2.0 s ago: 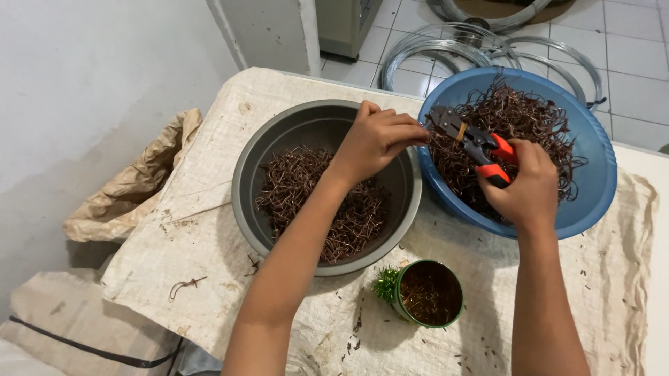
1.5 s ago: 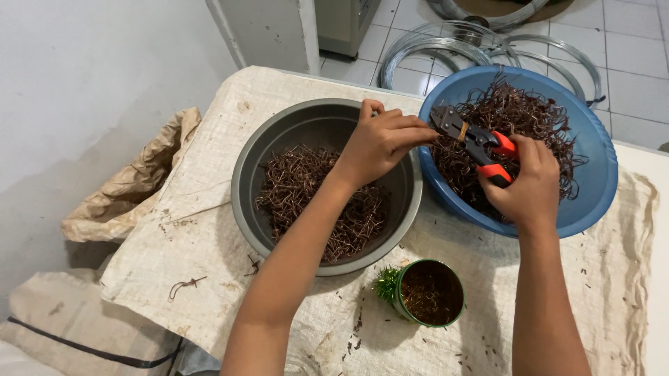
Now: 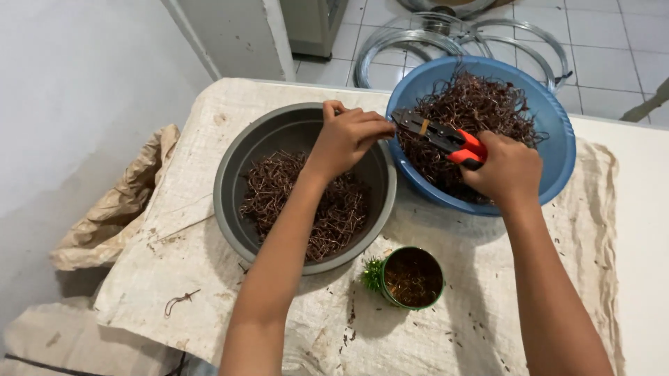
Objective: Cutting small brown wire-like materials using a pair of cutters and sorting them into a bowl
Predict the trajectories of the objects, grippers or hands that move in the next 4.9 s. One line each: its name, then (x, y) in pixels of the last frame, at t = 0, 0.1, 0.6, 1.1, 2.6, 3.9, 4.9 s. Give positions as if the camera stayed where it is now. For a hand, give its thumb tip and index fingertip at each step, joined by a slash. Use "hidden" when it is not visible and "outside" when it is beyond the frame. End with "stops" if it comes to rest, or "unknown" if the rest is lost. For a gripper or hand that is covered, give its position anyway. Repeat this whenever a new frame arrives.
orange-handled wire cutters: (442, 137) (446, 138) (455, 146) (465, 157) (461, 146) (443, 155) (439, 158)
small brown wire piece: (397, 126) (402, 128) (406, 138) (395, 155) hidden hidden hidden
left hand: (389, 134)/(395, 130) (393, 134)/(401, 129) (401, 145)/(405, 143) (389, 160)/(395, 154) (392, 180)/(401, 162) (335, 210)/(353, 203) (349, 194)/(348, 188)
right hand: (463, 166)/(481, 146) (464, 165)/(479, 154) (485, 169)/(495, 158) (490, 173)/(510, 160) (471, 176)/(508, 138) (449, 181)/(484, 146) (458, 189)/(481, 147)

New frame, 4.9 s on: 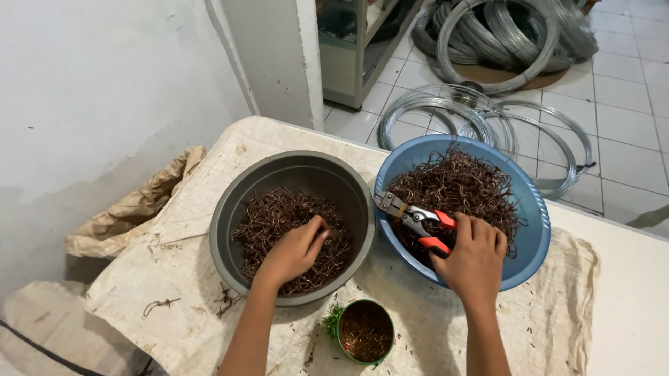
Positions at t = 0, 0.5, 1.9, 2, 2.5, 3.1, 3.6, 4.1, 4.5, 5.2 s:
orange-handled wire cutters: (416, 219) (418, 219) (416, 222) (416, 223) (414, 223) (425, 220) (416, 223) (413, 222) (416, 222) (409, 203)
small brown wire piece: hidden (309, 202) (331, 183) (328, 182) (337, 192) (336, 194) (340, 195) (337, 197) (345, 198) (348, 185)
left hand: (322, 238)/(324, 232) (308, 205)/(313, 201) (315, 184)/(324, 178) (312, 182)/(323, 176) (325, 195)/(334, 190) (326, 193)/(344, 199) (333, 197)/(343, 210) (342, 209)/(352, 209) (345, 205)/(355, 207) (347, 198)/(352, 199)
right hand: (430, 252)/(456, 217) (431, 254)/(457, 217) (425, 251)/(453, 217) (427, 253)/(453, 217) (425, 250)/(452, 217) (435, 244)/(464, 213) (427, 250)/(452, 215) (428, 256)/(451, 216) (427, 249)/(453, 214) (415, 228)/(439, 192)

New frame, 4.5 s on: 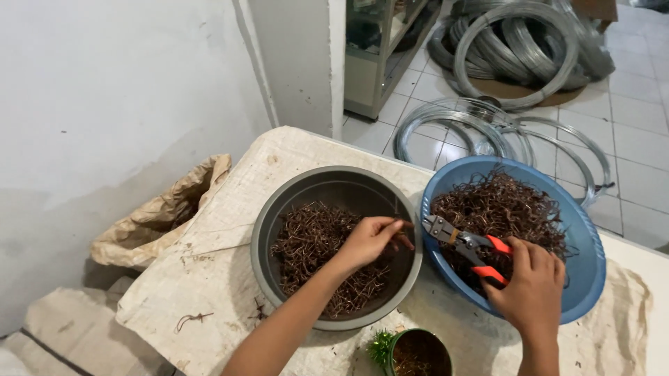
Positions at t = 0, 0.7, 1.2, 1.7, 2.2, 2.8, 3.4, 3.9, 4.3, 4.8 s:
orange-handled wire cutters: (468, 245) (464, 226) (454, 232) (455, 230) (455, 232) (453, 235) (512, 217) (515, 220) (494, 224) (489, 223)
small brown wire piece: (399, 218) (402, 205) (402, 211) (407, 216) (406, 218) (405, 219) (425, 208) hidden hidden hidden
left hand: (400, 226)/(409, 229) (401, 219)/(405, 219) (398, 224)/(403, 230) (404, 229)/(409, 236) (403, 233)/(410, 234) (400, 232)/(402, 236) (421, 215)/(422, 217) (389, 236)/(387, 230) (371, 268)/(373, 251) (370, 258)/(377, 250)
right hand: (482, 275)/(511, 240) (469, 252)/(498, 216) (472, 255)/(495, 219) (468, 253)/(492, 218) (474, 251)/(491, 222) (478, 251)/(492, 241) (508, 243)/(528, 236) (510, 246)/(531, 235) (500, 252)/(522, 231) (493, 248)/(517, 231)

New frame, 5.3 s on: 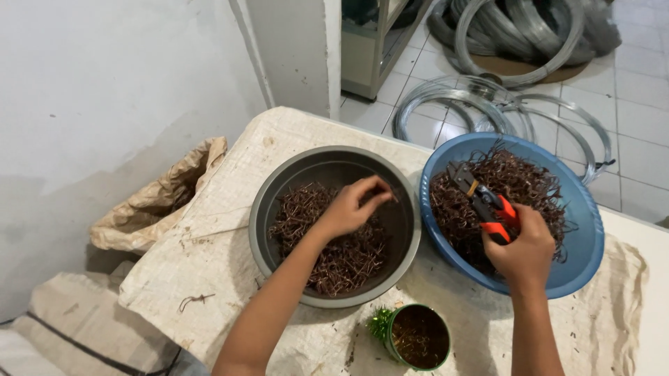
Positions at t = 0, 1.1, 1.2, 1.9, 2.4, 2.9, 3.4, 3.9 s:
orange-handled wire cutters: (483, 202) (463, 208) (459, 211) (445, 219) stops
small brown wire piece: (392, 196) (377, 178) (378, 178) (387, 188) (390, 189) (389, 185) (383, 179) (387, 188)
left hand: (388, 194)/(391, 190) (374, 184)/(373, 175) (375, 184)/(373, 178) (384, 191)/(386, 183) (382, 196)/(391, 177) (383, 190)/(387, 176) (380, 185)/(385, 176) (377, 183)/(375, 178)
right hand: (490, 229)/(512, 206) (477, 237)/(498, 208) (476, 238)/(495, 208) (467, 245)/(481, 211) stops

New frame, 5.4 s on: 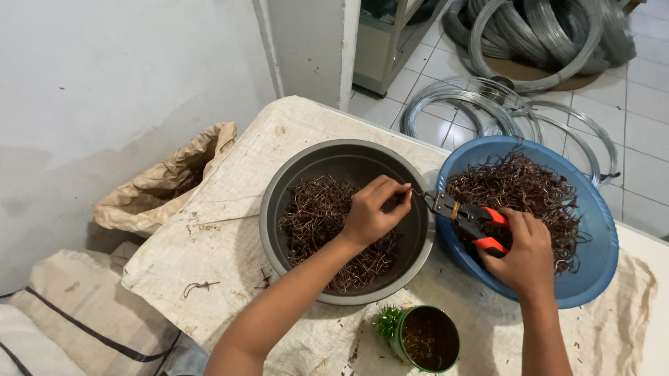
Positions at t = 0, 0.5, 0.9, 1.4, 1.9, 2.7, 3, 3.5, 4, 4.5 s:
orange-handled wire cutters: (469, 218) (468, 219) (468, 220) (469, 221) (462, 216) (549, 209) (559, 208) (539, 209) (522, 211) (515, 209)
small brown wire piece: (417, 193) (418, 197) (418, 200) (417, 198) (414, 198) (445, 193) hidden hidden hidden hidden
left hand: (409, 198)/(410, 188) (411, 203)/(413, 193) (414, 203)/(415, 195) (412, 202)/(412, 197) (417, 196)/(415, 194) (447, 198)/(447, 191) (523, 214)/(550, 155) (381, 199)/(383, 190) (363, 204)/(362, 206) (367, 192)/(366, 185)
right hand: (484, 246)/(504, 209) (483, 245)/(502, 208) (481, 249)/(501, 209) (488, 243)/(506, 218) (485, 244)/(507, 228) (533, 231)/(554, 223) (542, 236)/(566, 224) (529, 235)/(554, 218) (516, 237)/(538, 218) (513, 236)/(535, 218)

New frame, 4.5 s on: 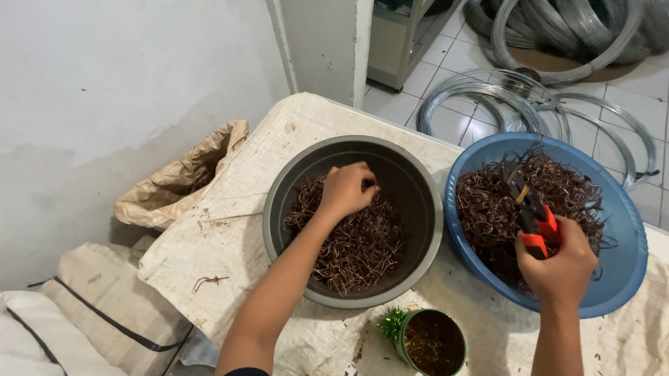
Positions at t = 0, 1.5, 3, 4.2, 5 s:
orange-handled wire cutters: (529, 209) (478, 228) (481, 221) (480, 223) (493, 212)
small brown wire piece: (376, 189) (425, 209) (438, 198) stops
left hand: (374, 189)/(374, 183) (418, 197)/(422, 193) (433, 206)/(437, 208) (428, 213)/(437, 212) (424, 209)/(434, 201)
right hand: (526, 238)/(551, 219) (497, 255)/(519, 219) (499, 251)/(521, 219) (499, 249)/(516, 226) (502, 248)/(531, 229)

